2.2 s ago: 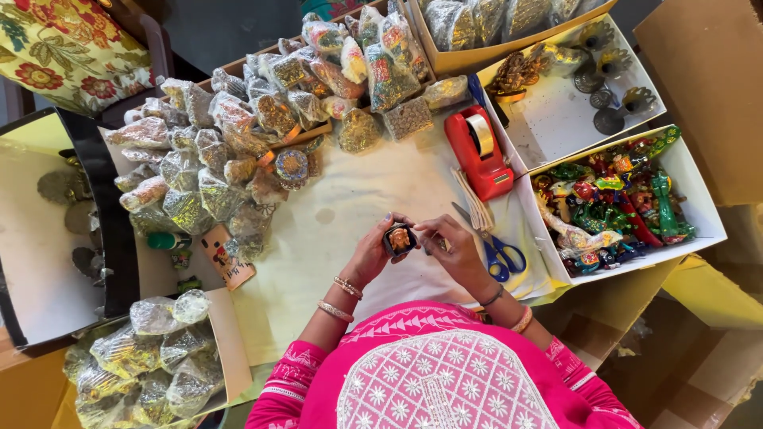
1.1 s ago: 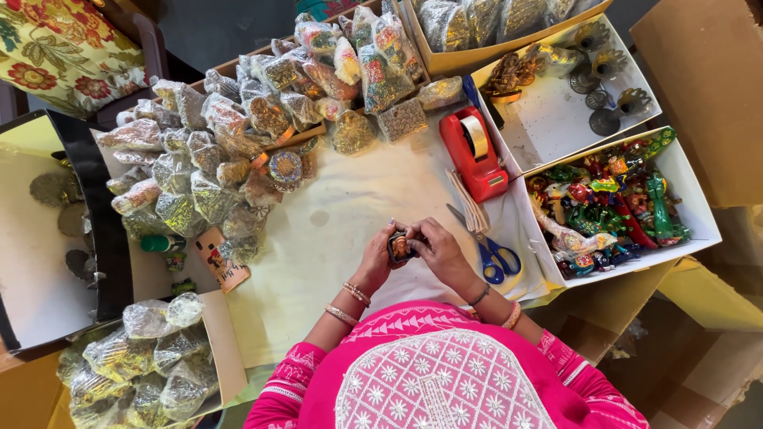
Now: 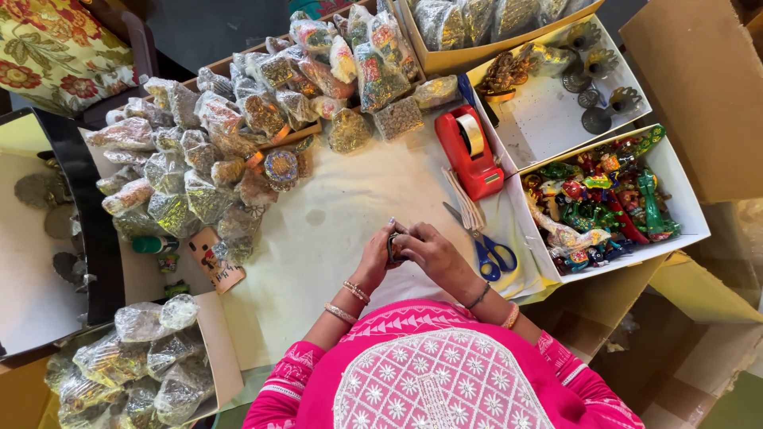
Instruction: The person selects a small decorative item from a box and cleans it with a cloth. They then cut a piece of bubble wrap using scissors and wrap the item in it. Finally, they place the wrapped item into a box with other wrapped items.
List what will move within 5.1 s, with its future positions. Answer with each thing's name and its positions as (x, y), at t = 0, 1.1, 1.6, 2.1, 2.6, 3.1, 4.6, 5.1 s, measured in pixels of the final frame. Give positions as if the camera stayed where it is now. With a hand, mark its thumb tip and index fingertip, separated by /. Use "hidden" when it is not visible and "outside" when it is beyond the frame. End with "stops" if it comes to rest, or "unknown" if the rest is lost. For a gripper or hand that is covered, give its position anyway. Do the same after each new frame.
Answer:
small dark square trinket box base: (393, 248) (390, 245) (377, 248) (368, 248) (373, 245) (387, 241) (394, 237) (393, 234)
tiny copper-orange figurine: hidden (434, 228) (424, 224) (424, 224) (424, 224) hidden (397, 232) (394, 229)
bundle of white cotton swabs: (464, 200) (464, 200) (451, 182) (362, 233) (369, 232) (412, 205) (467, 210) (467, 210)
left hand: (390, 222)/(403, 235) (373, 218)/(401, 231) (358, 222)/(386, 236) (355, 221)/(377, 228) (357, 219)/(381, 225) (364, 218)/(394, 230) (404, 245)/(393, 221) (400, 247)/(392, 218)
right hand: (405, 254)/(396, 239) (433, 219)/(433, 214) (461, 210)/(453, 192) (378, 268)/(369, 241) (378, 260)/(380, 253) (424, 201)/(420, 193) (397, 249)/(393, 225) (397, 239)/(392, 215)

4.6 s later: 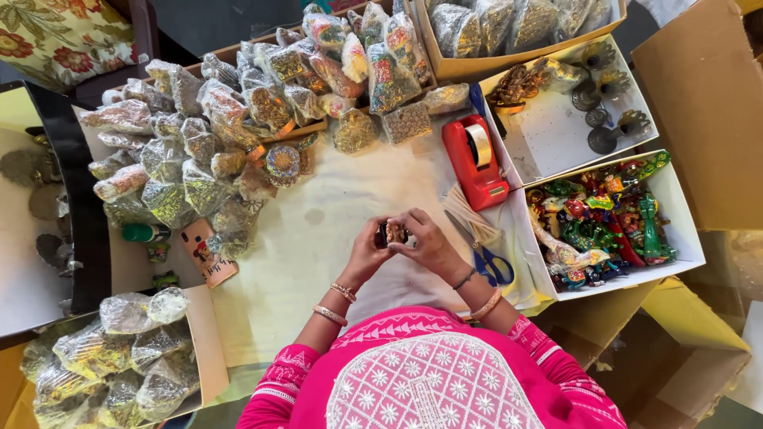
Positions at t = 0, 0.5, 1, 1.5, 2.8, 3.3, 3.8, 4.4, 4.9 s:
ornate square trinket box lid: (422, 251) (422, 251) (422, 251) (422, 251) (422, 251) (422, 251) (426, 241) (429, 227) (427, 225)
right hand: (394, 248)/(393, 225) (395, 239)/(392, 214) (404, 228)/(395, 216) (408, 227)/(401, 217) (411, 224)/(407, 215) (414, 237)/(414, 223) (416, 253)/(424, 228) (422, 237)/(424, 215) (424, 235)/(423, 215)

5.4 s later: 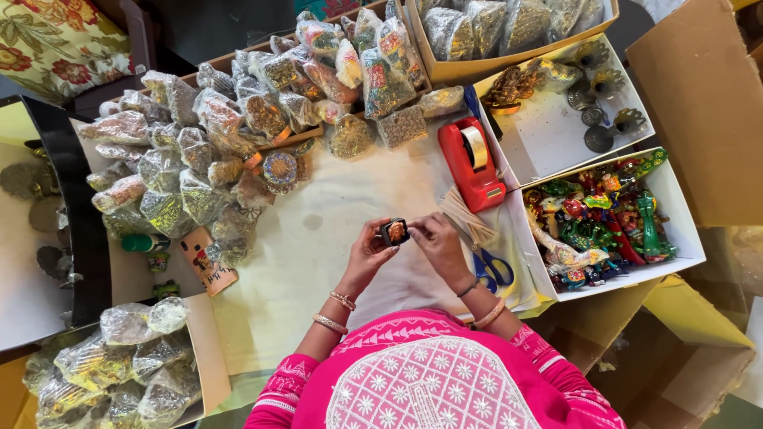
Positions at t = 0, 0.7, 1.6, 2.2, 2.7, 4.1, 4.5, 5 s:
ornate square trinket box lid: hidden hidden hidden (425, 226) (425, 226) (404, 233) stops
tiny copper-orange figurine: (396, 230) (401, 229) (406, 233) (522, 148) (514, 154) stops
right hand: (410, 231)/(410, 226) (399, 242)/(403, 231) (400, 240)/(408, 230) (515, 148)/(521, 139) (529, 129)/(526, 121) (416, 249)/(408, 218) stops

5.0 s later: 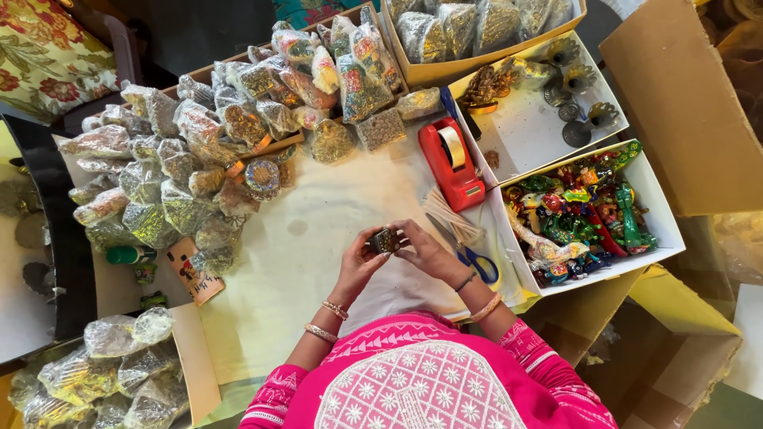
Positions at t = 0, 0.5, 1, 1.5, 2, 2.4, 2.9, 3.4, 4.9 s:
small dark square trinket box base: (380, 243) (385, 241) (387, 234) (384, 240) (385, 243) (390, 264) (391, 254) (380, 249) (347, 283)
ornate square trinket box lid: (385, 240) (387, 237) (391, 231) (388, 237) (388, 240) (390, 260) (394, 251) (385, 245) (350, 277)
left hand: (387, 255)/(381, 228) (390, 253)/(385, 224) (390, 247)/(380, 213) (381, 246)/(382, 228) (381, 246)/(383, 229) (387, 267)/(390, 254) (387, 257)/(390, 241) (373, 247)/(379, 232) (359, 259)/(360, 248)
right hand: (397, 252)/(391, 227) (394, 246)/(391, 226) (399, 231)/(398, 224) (395, 247)/(390, 220) (395, 246)/(390, 225) (396, 265)/(394, 254) (401, 266)/(394, 241) (393, 257)/(384, 230) (361, 283)/(358, 252)

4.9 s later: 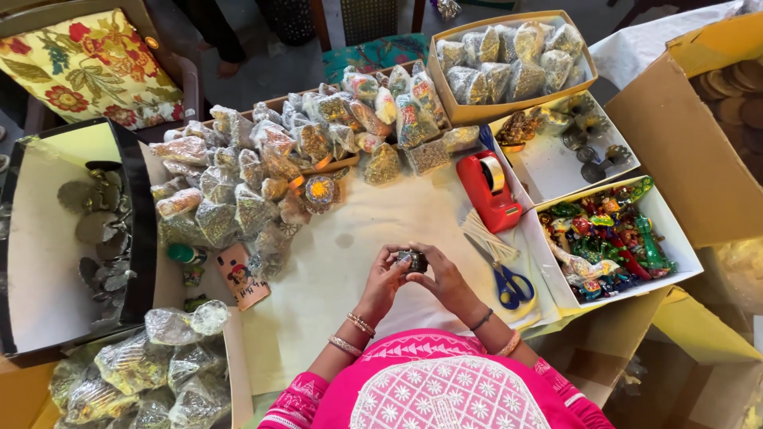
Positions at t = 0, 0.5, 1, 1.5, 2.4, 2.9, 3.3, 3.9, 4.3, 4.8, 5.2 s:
small dark square trinket box base: (410, 262) (387, 268) (390, 231) stops
ornate square trinket box lid: (411, 259) (388, 265) (390, 230) stops
left hand: (405, 258)/(405, 250) (399, 277)/(387, 261) (381, 254)/(363, 229) (381, 301)/(369, 269) (349, 299)/(346, 261) (345, 298)/(345, 261) (342, 302)/(344, 265) (331, 297)/(333, 259) (329, 298)/(330, 259) (340, 291)/(340, 260) (403, 275)/(406, 273)
right hand: (410, 275)/(410, 247) (438, 297)/(439, 269) (438, 295)/(438, 273) (435, 290)/(435, 272) (645, 386)/(631, 382) (543, 351)/(563, 333) (503, 376)/(504, 384) (534, 398)/(548, 408) (493, 377)/(494, 378) (627, 400)/(618, 386) (635, 400)/(647, 398)

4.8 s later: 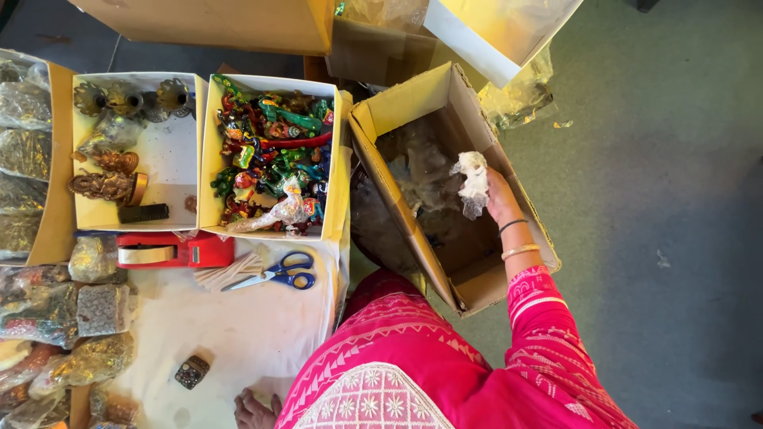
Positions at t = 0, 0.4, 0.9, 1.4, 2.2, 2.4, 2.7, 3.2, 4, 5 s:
piece of clear plastic wrap: (472, 182) (470, 193) (431, 219) (438, 219) (318, 304) (294, 341) (277, 426) outside (254, 423) outside
left hand: (275, 387)/(240, 383) (270, 351)/(269, 346) (410, 233)/(406, 216) (399, 222)/(385, 212) (303, 344)/(289, 316) (279, 395)/(247, 374) outside outside outside outside
right hand: (480, 168)/(467, 164) (474, 184)/(478, 170) (427, 245)/(431, 205) (478, 197)/(477, 191) (328, 271)/(320, 261) (299, 290)/(292, 284) (248, 427)/(217, 423) outside/(244, 421) (216, 397)/(210, 392) outside/(232, 423)

